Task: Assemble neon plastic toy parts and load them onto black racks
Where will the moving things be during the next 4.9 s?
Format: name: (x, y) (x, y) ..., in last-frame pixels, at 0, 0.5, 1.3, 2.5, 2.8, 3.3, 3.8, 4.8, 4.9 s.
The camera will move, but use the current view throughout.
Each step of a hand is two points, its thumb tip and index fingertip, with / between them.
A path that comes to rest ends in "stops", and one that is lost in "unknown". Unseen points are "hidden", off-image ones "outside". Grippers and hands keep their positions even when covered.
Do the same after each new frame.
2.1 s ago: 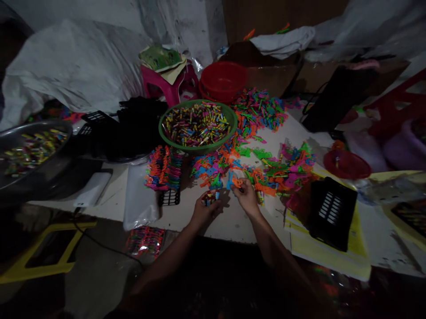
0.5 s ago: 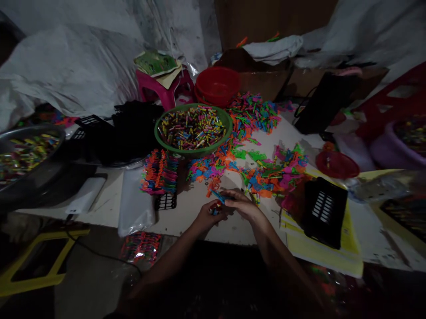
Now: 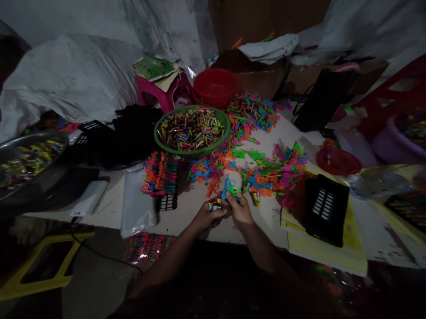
handful of small shiny tubes: (215, 206) (215, 209) (204, 197) (210, 186) (214, 186) (200, 199) (202, 198) (202, 196) (199, 193)
bunch of orange toy gun parts: hidden hidden (221, 191) (232, 192) (242, 189) (341, 182) (364, 225) (361, 231) (361, 231)
blue and orange toy gun: hidden hidden hidden hidden hidden hidden hidden (222, 195) (230, 204)
left hand: (227, 209)/(225, 205) (228, 217)/(224, 213) (216, 199)/(212, 198) (227, 186)/(221, 188) (231, 185)/(227, 183) (215, 198)/(210, 196) (213, 200)/(210, 194) (210, 193)/(210, 191) (207, 189)/(207, 188)
right hand: (228, 192)/(226, 193) (224, 197)/(222, 197) (229, 193)/(222, 184) (238, 202)/(238, 204) (247, 197)/(247, 198) (345, 195)/(340, 192) (371, 234)/(375, 240) (233, 200)/(222, 195) (237, 200)/(229, 199)

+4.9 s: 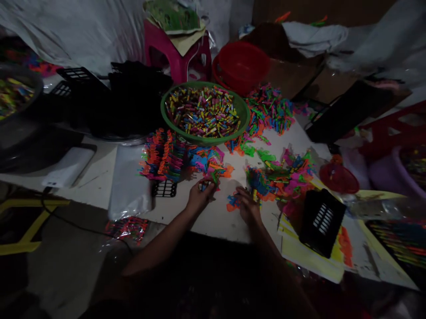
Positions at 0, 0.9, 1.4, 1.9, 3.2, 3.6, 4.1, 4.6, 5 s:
handful of small shiny tubes: (204, 185) (214, 207) (215, 205) (215, 209) (195, 191) (201, 189) (200, 191) (208, 195) (212, 197)
blue and orange toy gun: (232, 202) (230, 214) (241, 203) (241, 201) hidden hidden hidden hidden hidden
pink and green toy gun: hidden hidden hidden hidden hidden (216, 186) (220, 191) (229, 198) (234, 205)
left hand: (215, 183)/(212, 181) (227, 206)/(224, 200) (231, 206)/(224, 198) (231, 211)/(232, 210) (209, 188)/(206, 187) (217, 187)/(214, 185) (216, 191)/(212, 185) (226, 195)/(221, 189) (231, 203)/(224, 194)
right hand: (241, 200)/(232, 196) (229, 208)/(230, 212) (235, 204)/(237, 202) (238, 199)/(239, 199) (209, 192)/(206, 183) (220, 198)/(214, 189) (226, 207)/(217, 203) (246, 202)/(236, 202) (245, 204)/(241, 193)

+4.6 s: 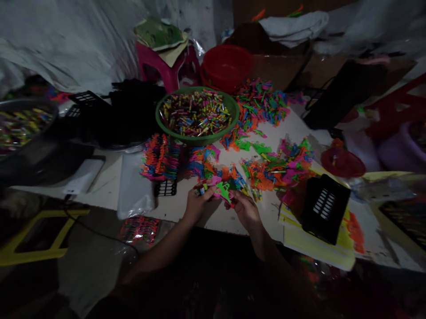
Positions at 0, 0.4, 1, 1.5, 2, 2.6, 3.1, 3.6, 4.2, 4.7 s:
handful of small shiny tubes: (202, 189) (205, 190) (212, 195) (217, 202) (199, 191) (228, 196) (206, 192) (211, 193) (219, 179) (218, 191)
bunch of orange toy gun parts: (357, 233) (357, 233) (357, 233) (357, 233) (308, 220) (250, 205) (226, 199) (232, 203) (242, 197) (302, 154)
pink and green toy gun: (222, 190) (226, 195) (234, 184) (235, 185) hidden hidden hidden hidden hidden hidden
left hand: (217, 187)/(214, 182) (222, 193)/(217, 187) (229, 197)/(225, 189) (229, 199)/(228, 191) (213, 188)/(210, 188) (251, 204)/(249, 197) (228, 196)/(225, 195) (233, 196)/(229, 194) (241, 183)/(236, 182) (233, 190)/(232, 191)
right hand: (237, 191)/(229, 193) (238, 194)/(232, 183) (232, 191)/(233, 202) (230, 193)/(227, 197) unknown

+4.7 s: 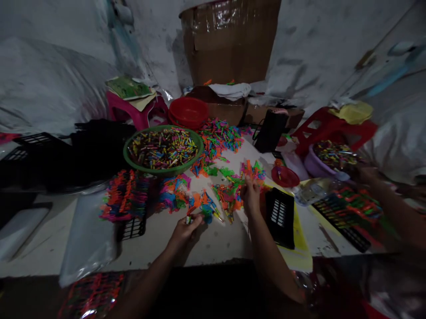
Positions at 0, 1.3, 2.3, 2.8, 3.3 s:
handful of small shiny tubes: (189, 219) (189, 209) (196, 215) (185, 203) (172, 213)
bunch of orange toy gun parts: (251, 175) (245, 187) (252, 181) (203, 216) (191, 222)
left hand: (202, 215)/(203, 216) (206, 203)/(205, 202) (209, 212)/(208, 210) (202, 200)/(202, 199) (190, 205)/(188, 212)
right hand: (247, 176)/(249, 186) (258, 184)/(245, 199) (264, 181)/(254, 188) (223, 204)/(212, 214) (200, 223)/(203, 231)

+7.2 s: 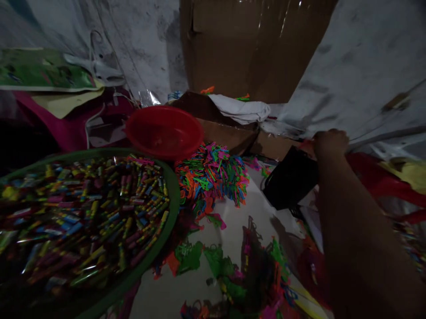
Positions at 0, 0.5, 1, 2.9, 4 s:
heap of neon toy parts: (212, 175) hidden hidden (196, 233) (196, 233)

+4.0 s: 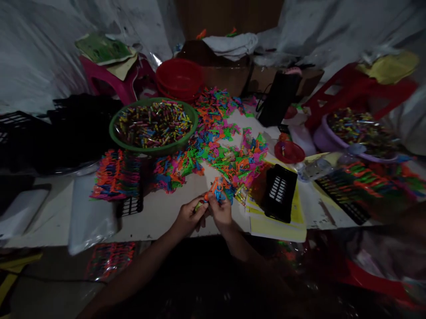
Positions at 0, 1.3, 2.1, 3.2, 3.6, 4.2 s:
handful of small shiny tubes: (198, 206) (180, 198) (186, 198) hidden hidden hidden
handful of shiny multicolored tubes: hidden hidden hidden hidden (142, 111) (193, 194)
left hand: (209, 204)/(212, 202) (186, 194)/(186, 192) (195, 196)/(198, 189) (176, 143)/(175, 140) (158, 111)/(153, 115) (198, 198)/(195, 190)
right hand: (211, 193)/(208, 195) (202, 183)/(201, 187) (205, 184)/(203, 187) (216, 168)/(219, 161) (257, 154)/(256, 145) (284, 144)/(282, 146)

